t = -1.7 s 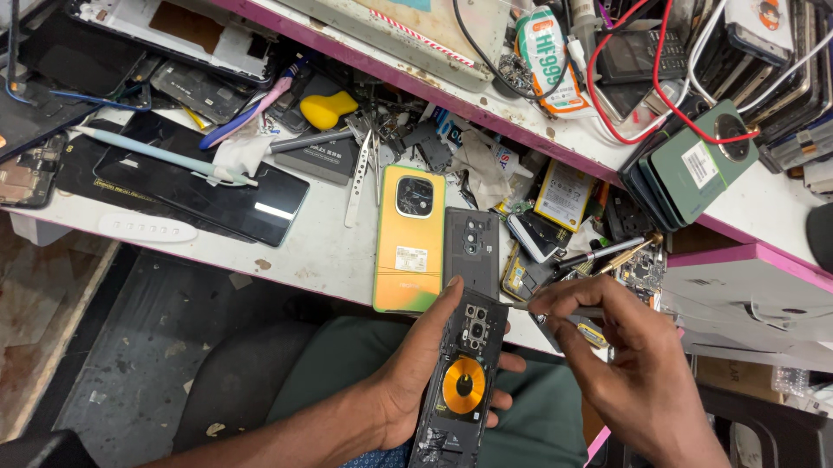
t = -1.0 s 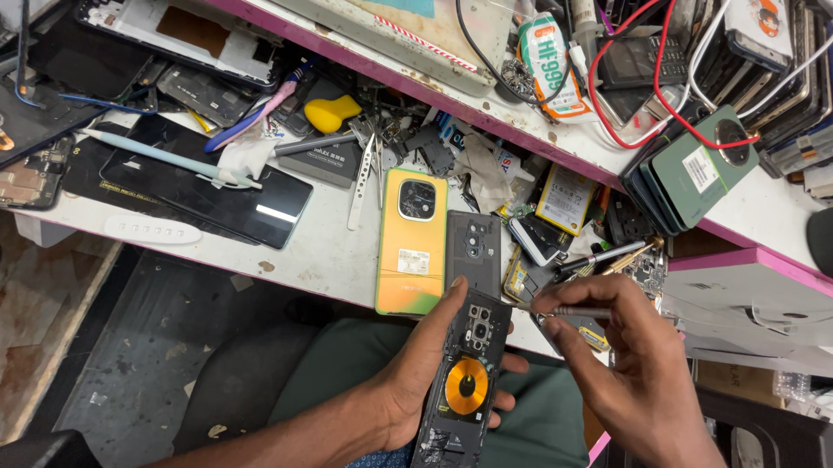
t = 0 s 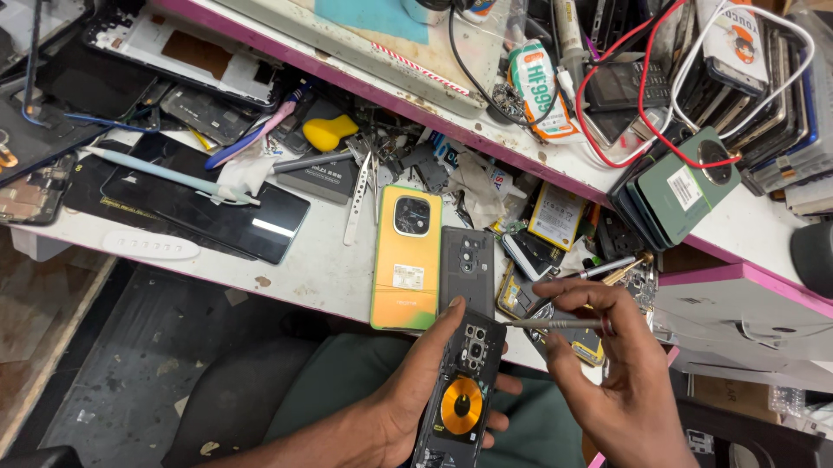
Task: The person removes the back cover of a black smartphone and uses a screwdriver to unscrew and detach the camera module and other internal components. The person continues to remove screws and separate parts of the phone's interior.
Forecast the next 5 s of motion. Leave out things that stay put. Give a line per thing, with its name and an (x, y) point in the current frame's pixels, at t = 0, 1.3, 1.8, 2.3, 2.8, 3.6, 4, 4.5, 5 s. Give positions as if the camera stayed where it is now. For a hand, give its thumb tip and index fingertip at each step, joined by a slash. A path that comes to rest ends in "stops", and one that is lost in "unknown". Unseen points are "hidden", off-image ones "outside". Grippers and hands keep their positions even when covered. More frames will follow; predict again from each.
black smartphone with exposed copper coil: (457, 400) (453, 391) (450, 366) (449, 361) (446, 359) (459, 400) (460, 408) (454, 408) (457, 416)
silver precision screwdriver with pink cap: (557, 324) (568, 323) (568, 312) (551, 319) (560, 316) (548, 338) (548, 340) (539, 353) (552, 338)
left hand: (451, 296)/(507, 350) (444, 288)/(498, 344) (414, 263)/(489, 304) (414, 257)/(488, 302) (411, 257)/(483, 298) (449, 294)/(520, 344) (455, 303)/(513, 362) (449, 305)/(504, 368) (457, 311)/(508, 379)
right hand: (550, 338)/(561, 305) (556, 324)/(574, 303) (560, 310)/(578, 293) (541, 320)/(557, 301) (552, 315)/(569, 298) (541, 336)/(567, 323) (538, 338)/(566, 331) (529, 370)/(536, 365) (534, 353)/(559, 318)

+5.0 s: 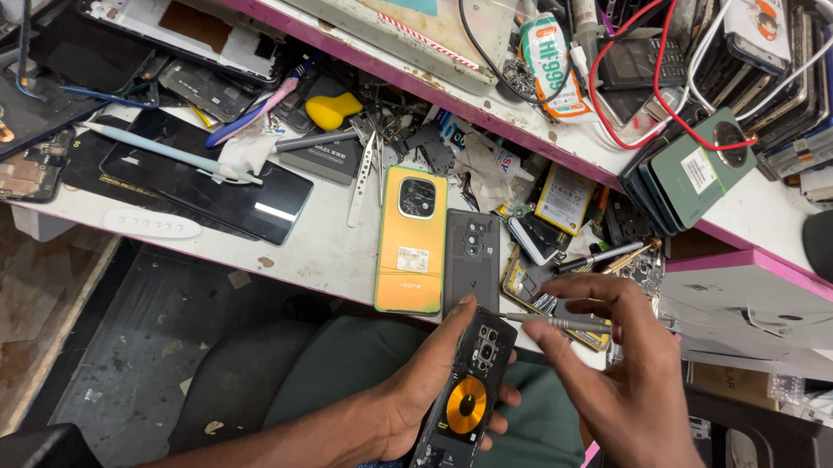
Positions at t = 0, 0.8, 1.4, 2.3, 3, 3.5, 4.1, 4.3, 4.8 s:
black smartphone with exposed copper coil: (461, 399) (461, 401) (459, 404) (460, 400) (464, 398) (465, 360) (457, 347) (455, 345) (440, 321)
silver precision screwdriver with pink cap: (560, 322) (555, 325) (550, 326) (561, 328) (580, 314) (570, 306) (559, 309) (563, 307) (613, 299)
left hand: (462, 295)/(512, 364) (461, 297)/(512, 367) (462, 301)/(509, 371) (462, 298)/(509, 368) (455, 293)/(517, 348) (428, 251)/(515, 300) (418, 241)/(504, 290) (416, 240)/(500, 288) (398, 221)/(481, 262)
right hand: (541, 337)/(567, 302) (541, 335)/(552, 295) (544, 336)/(553, 301) (546, 326)/(569, 301) (564, 311)/(583, 287) (566, 302)/(578, 285) (556, 310)/(568, 288) (564, 307)/(576, 286) (617, 285)/(653, 261)

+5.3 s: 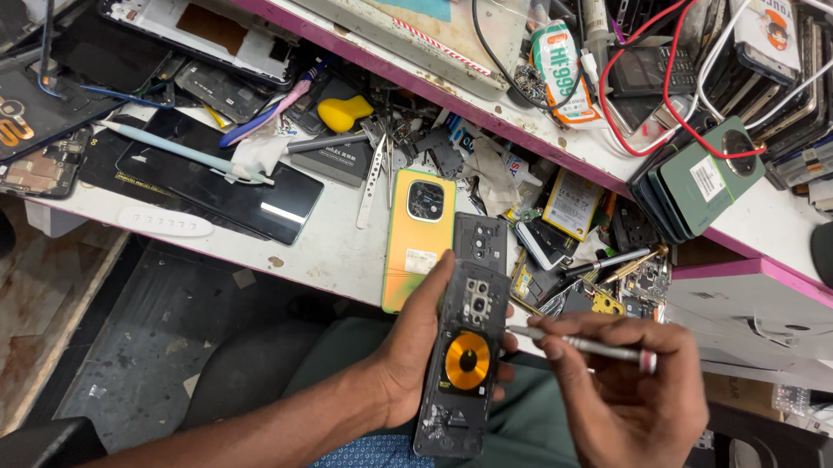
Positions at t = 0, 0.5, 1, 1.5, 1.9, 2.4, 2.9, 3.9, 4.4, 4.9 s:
black smartphone with exposed copper coil: (463, 360) (472, 389) (476, 406) (473, 408) (474, 415) (477, 418) (477, 417) (476, 407) stops
silver precision screwdriver with pink cap: (577, 343) (559, 354) (557, 349) (556, 357) (556, 358) (558, 349) (555, 348) (561, 341) (576, 344) (562, 346)
left hand: (441, 252)/(510, 313) (464, 279)/(530, 345) (470, 299)/(528, 369) (467, 301)/(526, 376) (468, 307)/(524, 384) (473, 313)/(527, 388) (472, 311)/(524, 388) (467, 299)/(521, 377) stops
right hand: (565, 339)/(610, 334) (545, 348)/(588, 346) (542, 352)/(573, 349) (539, 366)/(548, 358) (534, 371)/(553, 367) (535, 363)/(554, 329) (548, 356)/(558, 323) (543, 341)/(573, 320) (567, 333)/(600, 317) (554, 340)/(583, 321)

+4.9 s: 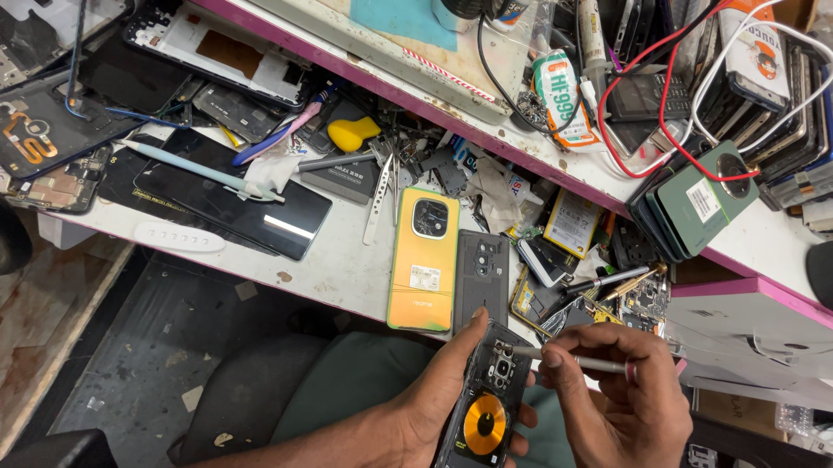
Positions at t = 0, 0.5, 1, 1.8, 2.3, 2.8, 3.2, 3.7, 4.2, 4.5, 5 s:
black smartphone with exposed copper coil: (480, 419) (477, 419) (477, 416) (471, 366) (468, 362) (467, 360) (467, 363) (471, 372) (469, 376) (470, 392) (471, 396)
silver precision screwdriver with pink cap: (568, 359) (554, 361) (560, 357) (609, 327) (578, 324) (586, 325) (601, 332) (544, 367) (542, 369) (540, 380) (537, 365)
left hand: (472, 310)/(527, 385) (474, 313)/(522, 387) (472, 311)/(520, 387) (432, 259)/(513, 304) (436, 254)/(511, 306) (436, 252)/(508, 310) (442, 255)/(511, 306) (454, 264)/(514, 320) (453, 269)/(511, 325) (455, 284)/(511, 340) (460, 289)/(516, 349)
right hand: (560, 353)/(589, 334) (545, 367)/(568, 341) (563, 354)/(576, 332) (615, 316)/(636, 303) (576, 322)/(592, 304) (582, 321)/(599, 304) (609, 321)/(620, 311) (554, 365)/(563, 349) (533, 368)/(561, 351) (529, 378)/(545, 381) (526, 377)/(545, 335)

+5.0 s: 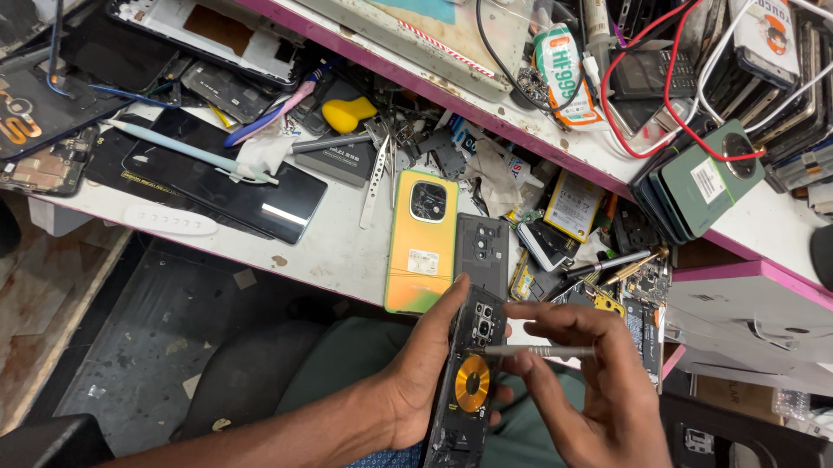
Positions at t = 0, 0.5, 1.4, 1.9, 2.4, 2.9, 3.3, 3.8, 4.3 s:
black smartphone with exposed copper coil: (467, 383) (471, 383) (473, 383) (475, 383) (473, 379) (466, 351) (463, 346) stops
silver precision screwdriver with pink cap: (534, 351) (538, 354) (543, 348) (545, 350) (559, 357) (612, 322) (577, 312) (579, 311) (596, 311)
left hand: (456, 277)/(512, 336) (458, 273)/(518, 338) (459, 275)/(518, 337) (460, 276)/(522, 335) (456, 272)/(520, 336) (431, 243)/(511, 290) (426, 241)/(507, 283) stops
right hand: (523, 364)/(542, 321) (541, 362)/(551, 323) (556, 363)/(563, 312) (556, 360)/(566, 322) (559, 342)/(580, 322) (611, 304)/(637, 287) (581, 306)/(597, 288) (580, 307)/(595, 286) (602, 306)/(617, 286)

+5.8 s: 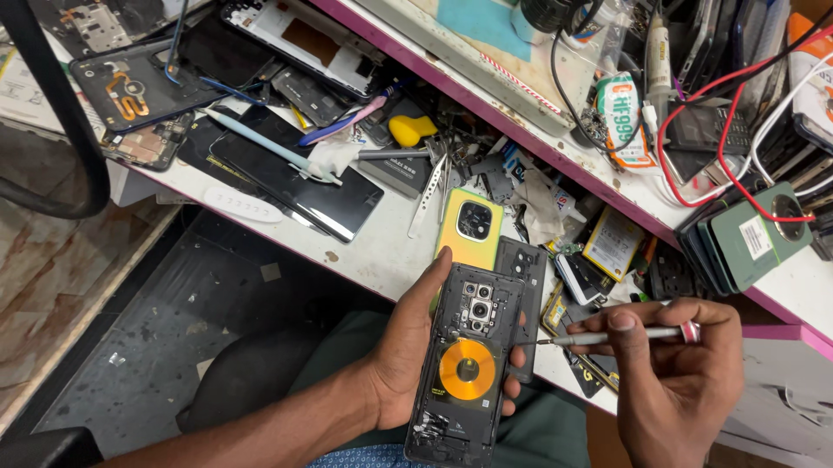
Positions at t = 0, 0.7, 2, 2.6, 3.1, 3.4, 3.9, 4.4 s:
black smartphone with exposed copper coil: (463, 368) (463, 364) (505, 366) (499, 339) (505, 344) stops
silver precision screwdriver with pink cap: (609, 337) (597, 344) (639, 391) (577, 404) (568, 386) (566, 388) stops
left hand: (441, 246)/(522, 323) (437, 245)/(517, 315) (481, 249)/(555, 315) (465, 225)/(541, 286) (472, 231)/(546, 291) (474, 234)/(543, 292) (474, 244)/(541, 301) (466, 234)/(540, 292)
right hand: (625, 312)/(663, 313) (608, 323)/(639, 325) (648, 376)/(679, 382) (561, 392)/(568, 385) (555, 381)/(557, 337) (556, 386)/(554, 347) (548, 386)/(547, 349) (554, 381)/(550, 342)

